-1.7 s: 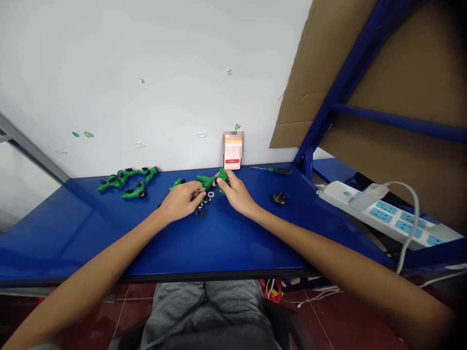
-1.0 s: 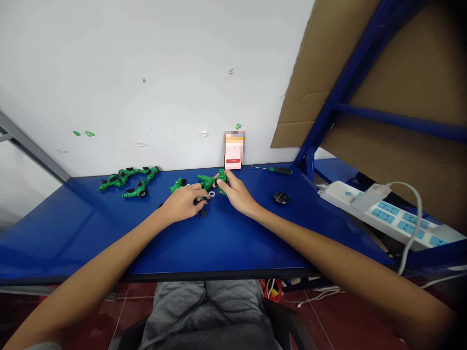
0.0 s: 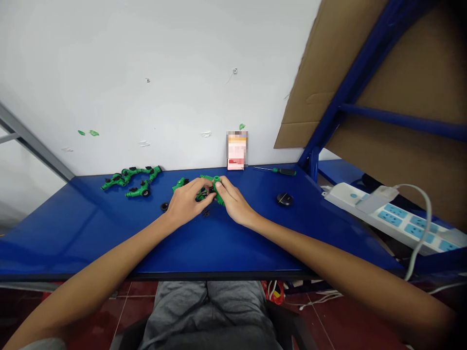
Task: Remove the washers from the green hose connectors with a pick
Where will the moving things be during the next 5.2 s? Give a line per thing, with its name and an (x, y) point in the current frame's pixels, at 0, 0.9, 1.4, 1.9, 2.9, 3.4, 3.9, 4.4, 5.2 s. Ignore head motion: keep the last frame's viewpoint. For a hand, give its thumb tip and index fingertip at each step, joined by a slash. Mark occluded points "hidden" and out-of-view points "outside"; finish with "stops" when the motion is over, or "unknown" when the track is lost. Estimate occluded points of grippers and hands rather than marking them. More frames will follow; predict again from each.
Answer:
green Y-shaped hose connector: (218, 193) (228, 183) (228, 184) (228, 187) (225, 190) (221, 186) (224, 187) (227, 183) (234, 176)
left hand: (213, 193)/(213, 188) (214, 199)/(217, 194) (214, 204)/(218, 199) (211, 199)/(216, 199) (214, 193)/(213, 185) (211, 196)/(210, 188) (206, 183)/(207, 191) (213, 192)/(213, 185) (223, 212)/(230, 203)
right hand: (215, 182)/(217, 191) (227, 169)/(223, 176) (227, 169)/(224, 176) (227, 169)/(223, 178) (214, 177)/(219, 181) (212, 181)/(221, 181) (213, 187)/(223, 181) (217, 182)/(227, 177) (222, 174)/(233, 173)

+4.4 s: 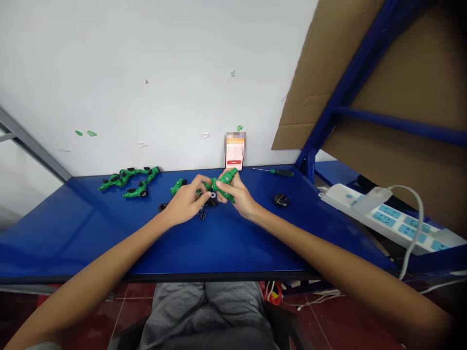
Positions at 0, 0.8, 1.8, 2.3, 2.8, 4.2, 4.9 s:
green Y-shaped hose connector: (225, 184) (232, 177) (228, 192) (228, 195) stops
black connector cap: hidden hidden (208, 189) (209, 186) (207, 185) (220, 176) (216, 180)
white ring washer: hidden hidden hidden hidden (207, 185) (220, 176) (216, 180)
left hand: (211, 193)/(211, 186) (221, 213)/(228, 203) (206, 194)/(212, 184) (205, 191)/(212, 182) (209, 191)/(207, 182) (200, 182)/(207, 185) (203, 188)/(209, 190)
right hand: (215, 182)/(225, 178) (220, 175)/(231, 174) (230, 196)/(215, 186) (208, 191)/(209, 191) (210, 186)/(212, 180) (221, 175)/(214, 170) (217, 181)/(210, 175)

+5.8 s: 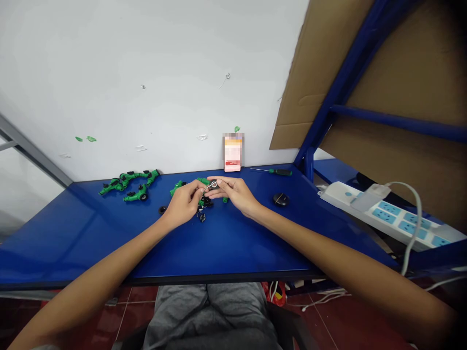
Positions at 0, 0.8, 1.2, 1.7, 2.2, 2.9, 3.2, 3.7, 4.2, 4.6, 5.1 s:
thin metal pick with dark handle: (202, 191) (201, 189) (202, 188) (204, 190) (206, 190) (205, 188) (204, 188) (205, 189) (205, 187) (193, 188) hidden
left hand: (203, 189)/(206, 194) (202, 188)/(207, 193) (203, 188)/(206, 194) (204, 189)/(206, 195) (211, 188)/(207, 196) (211, 189)/(207, 195) (211, 187)/(208, 195) (212, 188)/(207, 196) (208, 187)/(206, 195) (200, 187)/(204, 184) unknown
right hand: (214, 180)/(205, 179) (212, 184)/(209, 178) (213, 184)/(209, 177) (213, 185)/(212, 179) (211, 187)/(213, 179) (212, 186)/(213, 177) (211, 187)/(211, 178) (210, 187)/(209, 179) (209, 186)/(209, 176) (212, 186)/(212, 177) (210, 195)/(208, 190)

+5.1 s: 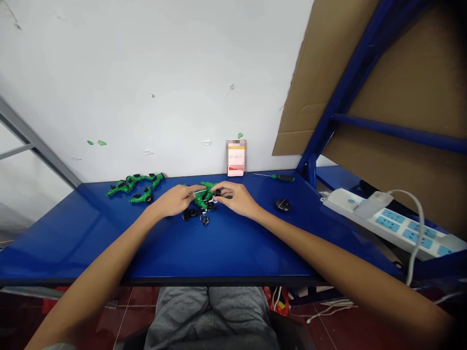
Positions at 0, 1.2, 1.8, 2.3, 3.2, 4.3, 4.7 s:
black connector cap: (217, 193) (212, 194) (212, 196) (210, 195) hidden (220, 203) (220, 203)
thin metal pick with dark handle: hidden hidden hidden hidden (216, 204) (204, 193) (203, 192)
right hand: (213, 198)/(211, 193) (213, 195)/(208, 187) (212, 197)/(206, 191) (211, 198)/(205, 190) (239, 139)/(247, 138) (239, 147)/(247, 139) (241, 149)/(247, 139)

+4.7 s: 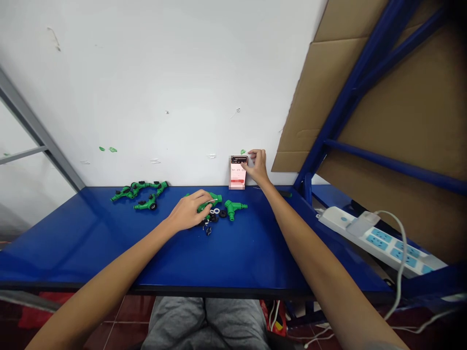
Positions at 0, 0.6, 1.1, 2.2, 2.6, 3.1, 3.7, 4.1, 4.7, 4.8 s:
thin metal pick with dark handle: (207, 202) (189, 192) (190, 190) (190, 194) (188, 191) (187, 192) (178, 185) stops
left hand: (210, 205)/(215, 204) (191, 194)/(195, 197) (187, 191)/(195, 192) (187, 196)/(194, 198) (185, 194)/(192, 196) (184, 195)/(191, 197) (177, 187)/(179, 188) (177, 191)/(181, 193) stops
right hand: (242, 164)/(248, 155) (238, 170)/(239, 163) (222, 194)/(220, 197) (219, 203)/(216, 206) (219, 205)/(216, 207) (216, 205)/(212, 207) (217, 205)/(213, 208) (216, 206)/(213, 208) (217, 209)/(215, 213) (216, 210)/(215, 214)

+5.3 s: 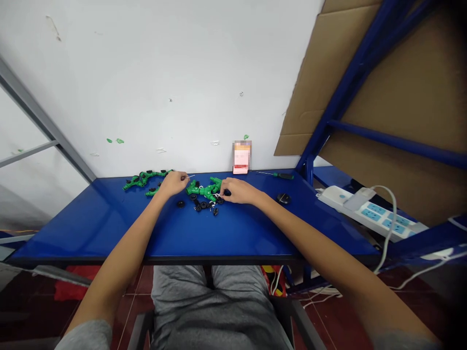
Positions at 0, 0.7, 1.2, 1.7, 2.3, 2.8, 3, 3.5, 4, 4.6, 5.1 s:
thin metal pick with dark handle: (186, 177) (190, 178) (195, 180) (202, 183) (193, 177) stops
white ring washer: (218, 195) (222, 187) (221, 184) (215, 183) (212, 179) (213, 183) stops
left hand: (188, 179)/(189, 182) (191, 180)/(192, 184) (197, 181)/(200, 184) (214, 182)/(212, 188) (216, 180)/(217, 180) (217, 183)/(217, 181) (217, 185)/(217, 182) stops
right hand: (223, 197)/(222, 198) (223, 191)/(222, 190) (221, 187)/(216, 184) (217, 186)/(211, 179) (216, 184)/(210, 173) (216, 185)/(211, 179) (216, 185)/(211, 180) (216, 187)/(212, 184) (216, 185)/(211, 179) stops

